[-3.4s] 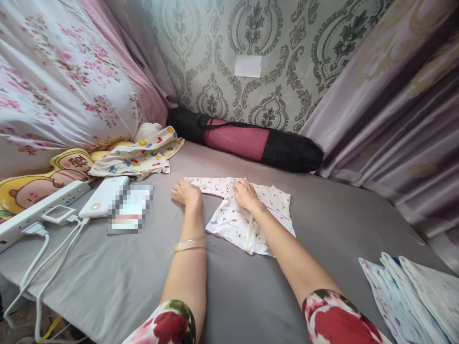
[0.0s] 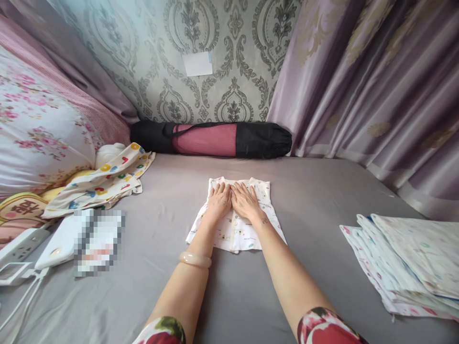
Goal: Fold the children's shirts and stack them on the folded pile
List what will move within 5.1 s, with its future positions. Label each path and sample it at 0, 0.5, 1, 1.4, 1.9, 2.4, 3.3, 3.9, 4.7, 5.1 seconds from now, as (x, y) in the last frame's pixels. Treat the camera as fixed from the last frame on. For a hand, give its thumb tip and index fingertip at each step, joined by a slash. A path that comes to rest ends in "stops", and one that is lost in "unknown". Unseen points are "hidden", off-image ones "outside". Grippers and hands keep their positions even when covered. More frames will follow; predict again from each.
left hand: (231, 193)/(229, 185) (231, 193)/(229, 185) (229, 192)/(224, 185) (226, 189)/(223, 181) (226, 191)/(221, 185) (236, 195)/(232, 187) (230, 196)/(231, 185) (227, 191)/(228, 187) (209, 205)/(206, 206) (208, 206)/(205, 203)
right hand: (234, 194)/(231, 185) (237, 193)/(236, 184) (241, 191)/(243, 183) (247, 188)/(251, 180) (252, 188)/(260, 183) (239, 192)/(240, 185) (238, 192)/(238, 183) (243, 191)/(246, 184) (268, 210)/(269, 205) (271, 206)/(273, 204)

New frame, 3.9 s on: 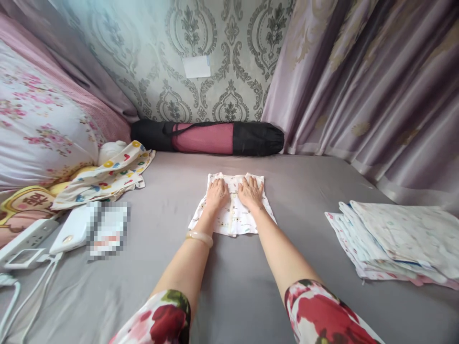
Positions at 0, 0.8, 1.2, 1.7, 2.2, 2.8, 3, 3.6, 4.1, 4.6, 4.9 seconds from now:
white patterned children's shirt: (234, 204) (235, 202) (235, 202) (234, 205) (236, 206) (236, 194) (236, 191) (236, 183) stops
left hand: (225, 185)/(226, 181) (209, 197)/(206, 198) (208, 198)/(205, 195) (202, 208)/(195, 205) (202, 224)/(204, 220) (204, 198)/(205, 200) (204, 189)/(208, 189) (208, 179)/(211, 176) (207, 175)/(208, 178) (208, 178)/(205, 177) (222, 180)/(220, 176)
right hand: (240, 184)/(243, 178) (262, 201)/(264, 197) (265, 197)/(267, 195) (270, 212)/(270, 204) (275, 233)/(264, 223) (267, 200)/(266, 199) (268, 190)/(265, 187) (262, 178)/(261, 176) (266, 178)/(267, 180) (265, 178)/(266, 180) (254, 178)/(253, 175)

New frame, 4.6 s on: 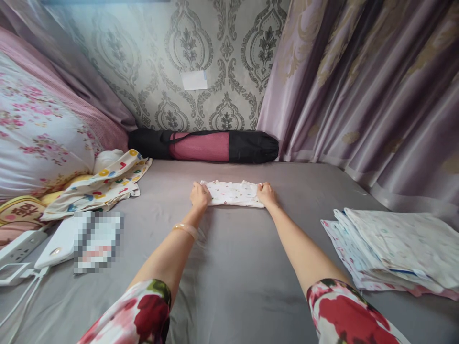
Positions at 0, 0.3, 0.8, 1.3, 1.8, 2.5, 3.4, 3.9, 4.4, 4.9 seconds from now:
left hand: (204, 186)/(201, 185) (218, 188)/(215, 184) (224, 194)/(226, 188) (221, 191)/(219, 185) (220, 190)/(214, 183) (212, 190)/(211, 185) (211, 191)/(211, 189) (211, 192)/(212, 190) (199, 191)/(203, 184) (195, 191)/(200, 183)
right hand: (260, 186)/(262, 187) (250, 186)/(248, 183) (227, 194)/(225, 187) (230, 194)/(229, 186) (243, 192)/(248, 185) (247, 191)/(251, 185) (235, 190)/(237, 184) (230, 190)/(232, 184) (222, 192)/(225, 184) (214, 192)/(217, 183)

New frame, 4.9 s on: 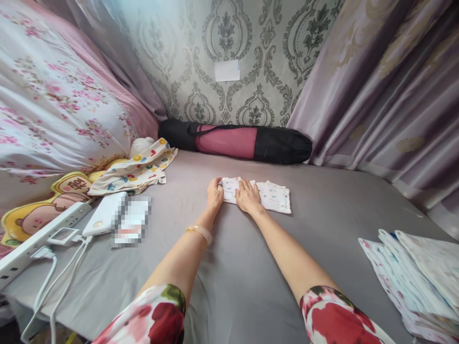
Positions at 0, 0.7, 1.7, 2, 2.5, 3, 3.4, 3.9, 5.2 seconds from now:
left hand: (217, 186)/(222, 179) (218, 186)/(222, 179) (222, 179)/(227, 179) (227, 183)/(230, 180) (231, 188)/(234, 183) (235, 191)/(236, 185) (235, 191)/(237, 187) (235, 192)/(237, 188) (233, 187)/(234, 188)
right hand: (237, 190)/(239, 181) (229, 189)/(232, 181) (230, 186)/(231, 179) (231, 189)/(231, 182) (241, 190)/(242, 182) (249, 191)/(249, 183) (251, 191)/(250, 184) (258, 193)/(258, 185) (274, 191)/(270, 189)

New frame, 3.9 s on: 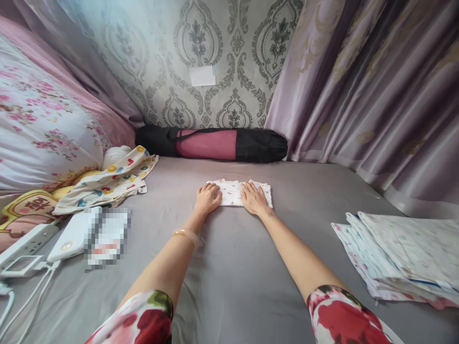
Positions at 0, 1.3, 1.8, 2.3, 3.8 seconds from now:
white patterned children's shirt: (237, 193) (240, 193) (238, 195) (238, 195) (243, 222)
left hand: (220, 193)/(222, 189) (218, 189)/(219, 190) (217, 188)/(217, 180) (217, 188)/(218, 181) (205, 224)/(216, 223)
right hand: (242, 192)/(242, 185) (257, 189)/(253, 187) (259, 192)/(257, 185) (259, 191)/(258, 184) (281, 230)/(268, 229)

